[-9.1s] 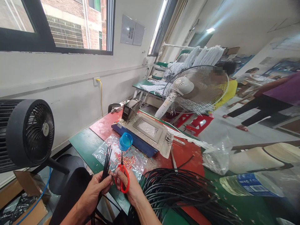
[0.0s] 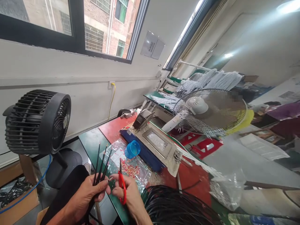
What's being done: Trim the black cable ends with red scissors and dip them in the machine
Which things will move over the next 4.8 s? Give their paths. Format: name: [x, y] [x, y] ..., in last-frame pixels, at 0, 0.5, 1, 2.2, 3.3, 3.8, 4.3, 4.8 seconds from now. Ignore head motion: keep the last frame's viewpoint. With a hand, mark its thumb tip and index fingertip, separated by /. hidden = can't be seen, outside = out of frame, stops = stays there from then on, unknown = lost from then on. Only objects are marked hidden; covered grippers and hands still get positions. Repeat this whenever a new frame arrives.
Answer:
red-handled scissors: [121, 182] [126, 182] [117, 191] [126, 183] [125, 184] [126, 182] [129, 180] [129, 181]
small bunch of black cables: [97, 181] [103, 181] [100, 173] [108, 180] stops
left hand: [108, 180]/[108, 186] [117, 179]/[113, 184] [111, 168]/[110, 172] [118, 179]/[117, 187] [117, 178]/[114, 186] [117, 180]/[116, 189] [119, 181]/[115, 191] [118, 179]/[113, 189]
right hand: [111, 191]/[109, 179] [118, 177]/[118, 182] [111, 186]/[116, 191] [123, 175]/[118, 189] [118, 181]/[115, 189] [122, 176]/[117, 189] [125, 173]/[117, 180] [122, 177]/[118, 182]

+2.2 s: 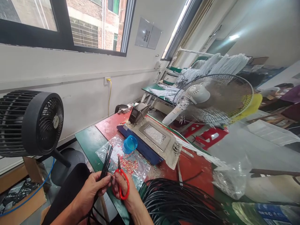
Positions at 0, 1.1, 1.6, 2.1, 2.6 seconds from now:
right hand: [116, 171]/[113, 186] [111, 178]/[110, 186] [116, 172]/[112, 186] [119, 169]/[112, 177] [116, 173]/[113, 178]

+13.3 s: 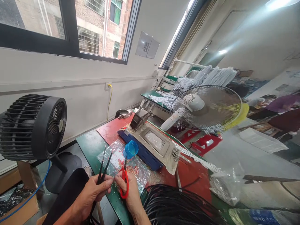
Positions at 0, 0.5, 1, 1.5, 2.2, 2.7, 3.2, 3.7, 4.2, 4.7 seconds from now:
red-handled scissors: [125, 178] [120, 188] [124, 182] [126, 182] [125, 183] [126, 182] stops
small bunch of black cables: [100, 179] [98, 174] [100, 174] [107, 179] [109, 179] stops
left hand: [112, 178]/[112, 181] [110, 169]/[109, 170] [114, 171]/[112, 172] [117, 180]/[115, 182] [117, 177]/[115, 185] [118, 181]/[118, 186] [117, 180]/[116, 185] stops
right hand: [115, 177]/[116, 181] [111, 187]/[117, 191] [116, 180]/[123, 189] [119, 178]/[118, 188] [120, 178]/[116, 190] [122, 174]/[119, 191] [120, 176]/[119, 190] stops

